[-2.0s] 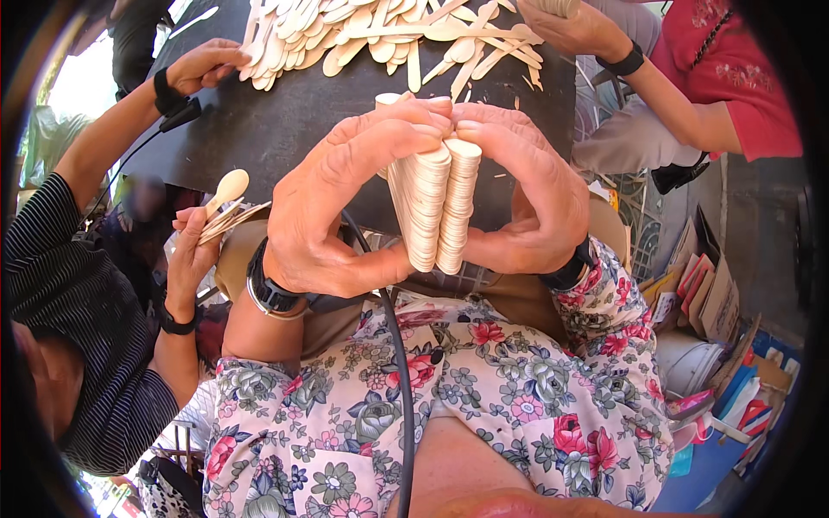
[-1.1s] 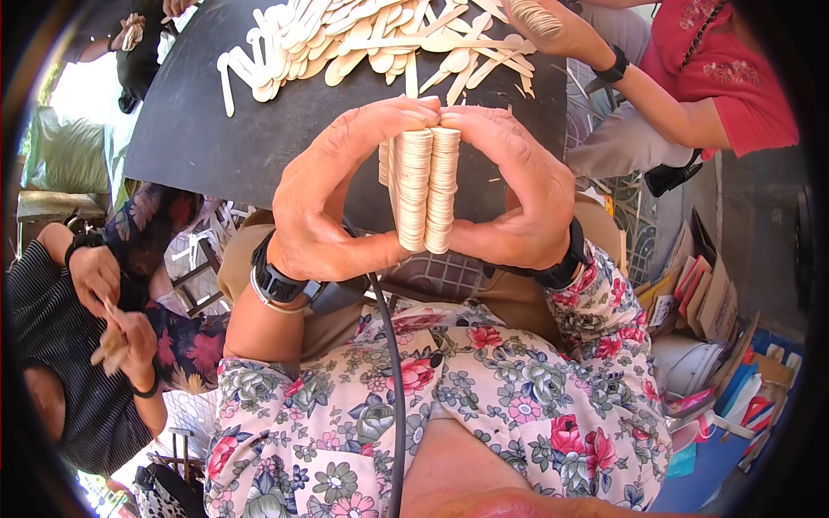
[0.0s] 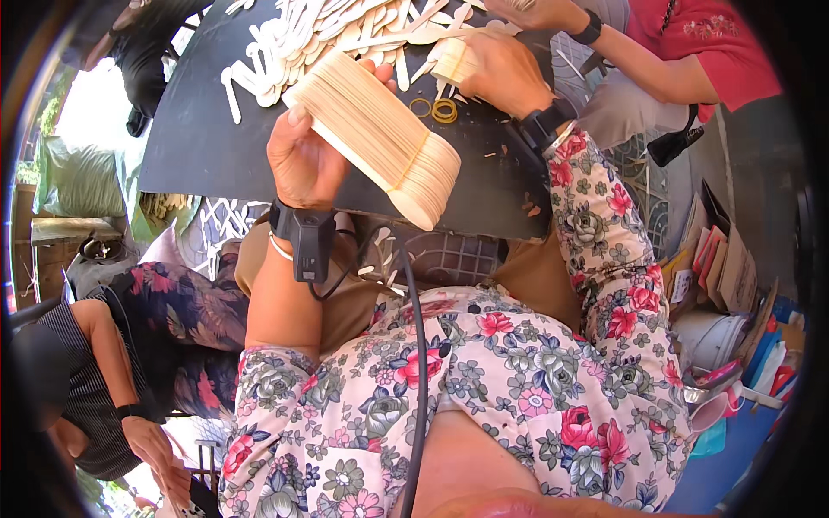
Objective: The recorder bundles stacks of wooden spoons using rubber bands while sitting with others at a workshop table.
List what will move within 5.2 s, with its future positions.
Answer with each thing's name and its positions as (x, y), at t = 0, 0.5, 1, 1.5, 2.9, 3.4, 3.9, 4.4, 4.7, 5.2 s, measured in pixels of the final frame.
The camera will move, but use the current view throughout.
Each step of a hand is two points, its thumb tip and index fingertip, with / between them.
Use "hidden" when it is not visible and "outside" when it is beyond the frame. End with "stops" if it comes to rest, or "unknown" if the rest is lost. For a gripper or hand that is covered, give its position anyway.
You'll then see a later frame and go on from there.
banded bundle of wooden spoons: (376, 136) (367, 136) (392, 112) (398, 122) (381, 138) (388, 145) (396, 144) (561, 105) (613, 158) (647, 209)
banded bundle of wooden spoons: (452, 62) (491, 78) stops
left hand: (304, 110)/(356, 61) (287, 105)/(356, 53) (374, 101)/(380, 88) (394, 120)/(395, 95) (320, 103)/(323, 93) (380, 178)/(359, 109) (388, 178)/(366, 111) (366, 126)/(365, 113) (345, 129)/(350, 119) (328, 129)/(333, 118)
right hand: (468, 80)/(477, 55) (410, 160)/(391, 156) (415, 149)/(418, 137) (414, 160)/(413, 138) (423, 172)/(423, 109) (428, 169)/(424, 126) (442, 163)/(431, 100) (607, 150)/(551, 127) (644, 198)/(602, 165) (645, 230)/(641, 225)

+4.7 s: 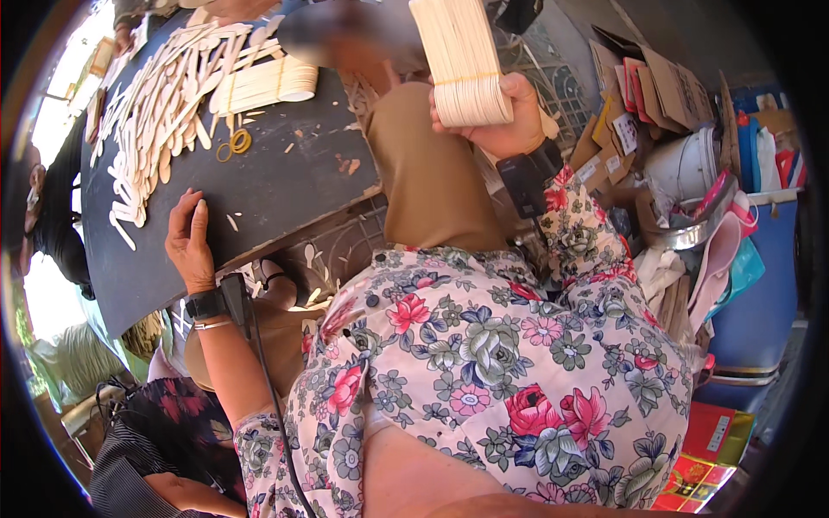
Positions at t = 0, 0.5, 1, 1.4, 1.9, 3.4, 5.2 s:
banded bundle of wooden spoons: (460, 58) (547, 82) (527, 116) (526, 114) (527, 119) (488, 128) (488, 128)
left hand: (204, 210)/(204, 198) (194, 219)/(193, 206) (191, 220)/(190, 210) (192, 219)/(190, 209) (191, 222)/(188, 209) (190, 225)/(186, 212) (476, 116)/(464, 126)
right hand: (504, 80)/(439, 77) (548, 104)/(543, 101) (519, 147)/(532, 123) (530, 134)/(543, 112) (536, 120)/(543, 102) (480, 130)/(484, 118) (488, 179)/(484, 193)

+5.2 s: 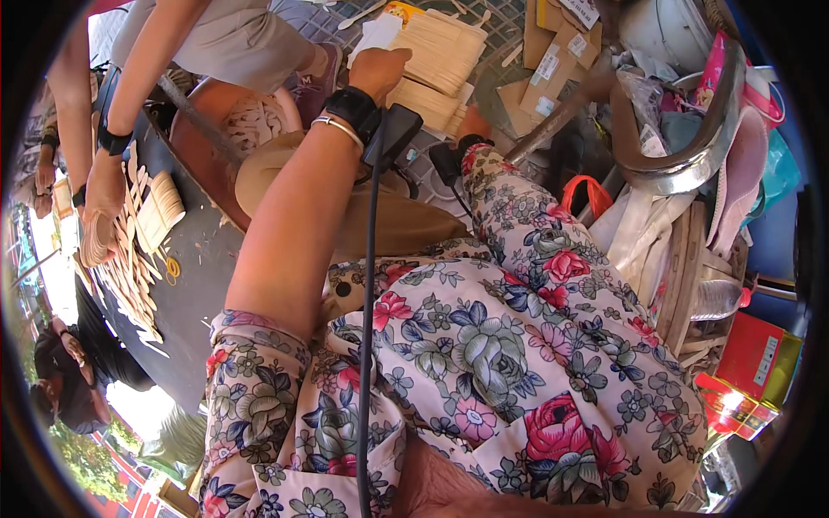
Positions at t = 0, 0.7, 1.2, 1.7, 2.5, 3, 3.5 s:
left hand: (411, 49)/(406, 64) (398, 98)/(382, 95) (396, 89)/(395, 82) (400, 109)/(372, 97) (382, 53)/(379, 38) (170, 298)/(161, 288) (152, 409)/(138, 391)
right hand: (464, 101)/(467, 117) (472, 110)/(459, 121) (479, 108)/(473, 117) (472, 97)/(448, 115) (506, 86)/(492, 102) (283, 11)/outside unknown

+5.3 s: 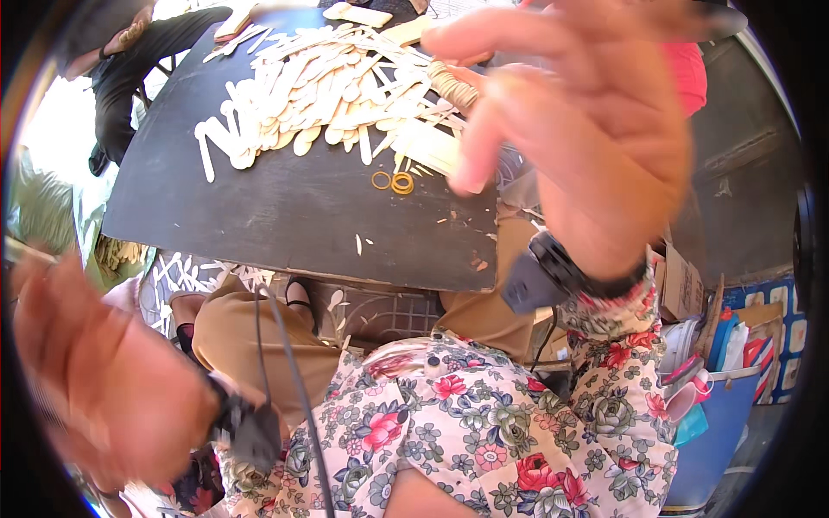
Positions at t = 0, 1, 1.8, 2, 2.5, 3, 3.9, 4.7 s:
handful of loose wooden spoons: hidden hidden hidden hidden (335, 105) (346, 122) (352, 193) (346, 183)
left hand: (48, 373)/(42, 231) (304, 160)/(314, 150) (296, 159)/(306, 154) (291, 158)/(300, 153) (296, 158)/(305, 153) (294, 152)/(301, 148) (309, 145)/(320, 141) (288, 148)/(314, 159)
right hand: (485, 92)/(474, 1) (399, 134)/(404, 133) (351, 69)/(342, 62) (349, 67)/(339, 62) (350, 88)/(343, 88) (348, 125)/(346, 132) (367, 183)/(352, 200) (373, 176)/(361, 193)

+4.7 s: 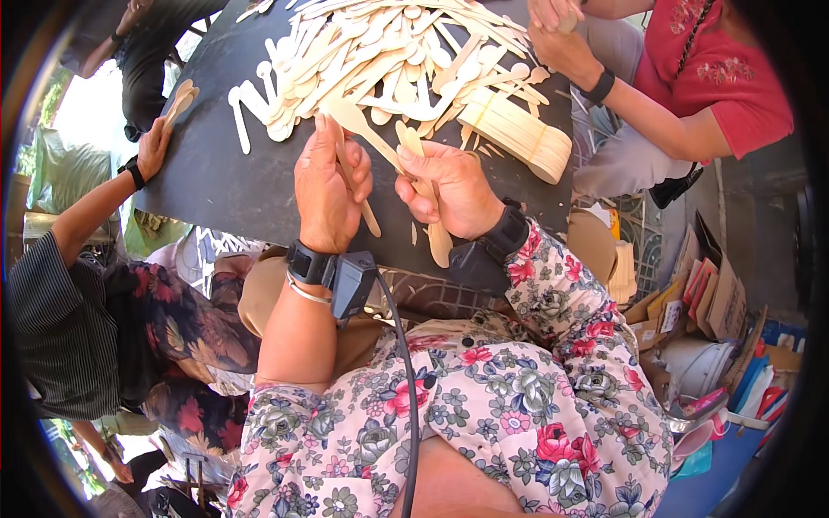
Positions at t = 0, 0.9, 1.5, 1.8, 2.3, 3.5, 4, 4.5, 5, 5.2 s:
handful of loose wooden spoons: (382, 155) (321, 177) (379, 186) (347, 175) (290, 169) (323, 181) (312, 193) (306, 209) (303, 219) (306, 222)
left hand: (323, 121)/(350, 131) (294, 127)/(311, 156) (408, 162)/(425, 190) (383, 156)/(390, 173) (325, 136)/(320, 144) (302, 135)/(343, 177) (278, 163)/(301, 184) (263, 172)/(285, 195) (271, 174)/(288, 198) (276, 177)/(294, 202)
right hand: (409, 150)/(398, 165) (417, 136)/(400, 155) (468, 101)/(447, 104) (460, 102)/(450, 105) (405, 158)/(403, 161) (373, 212)/(359, 190) (358, 188)/(349, 183) (339, 210)/(343, 216) (333, 224)/(343, 236) (337, 225)/(347, 237)

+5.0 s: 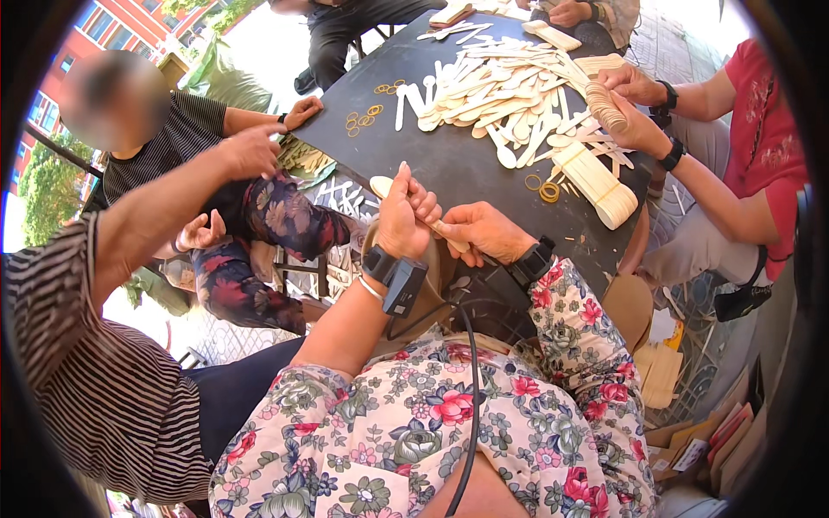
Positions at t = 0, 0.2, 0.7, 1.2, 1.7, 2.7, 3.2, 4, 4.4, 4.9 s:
handful of loose wooden spoons: (417, 214) (419, 217) (415, 204) (413, 199) (438, 159) (409, 153) (462, 160) (475, 167) (405, 155) (407, 157)
single wooden spoon: (500, 145) (500, 145) (500, 145) (500, 145) (500, 145) (494, 149) (493, 165) (494, 163) (389, 134) (393, 130)
left hand: (403, 165)/(411, 191) (407, 168)/(415, 196) (405, 159)/(416, 201) (410, 154)/(422, 194) (439, 129)/(452, 151) (410, 116)/(420, 134) (482, 172)/(483, 155) (498, 183)/(484, 188) (404, 116)/(411, 153) (413, 119)/(410, 151)
right hand: (442, 227)/(447, 242) (446, 230)/(450, 245) (446, 238)/(452, 249) (446, 231)/(449, 243) (465, 199)/(463, 217) (521, 169)/(525, 167) (521, 175)/(521, 157) (514, 178)/(511, 156) (518, 122)/(522, 114) (499, 153)/(498, 140)

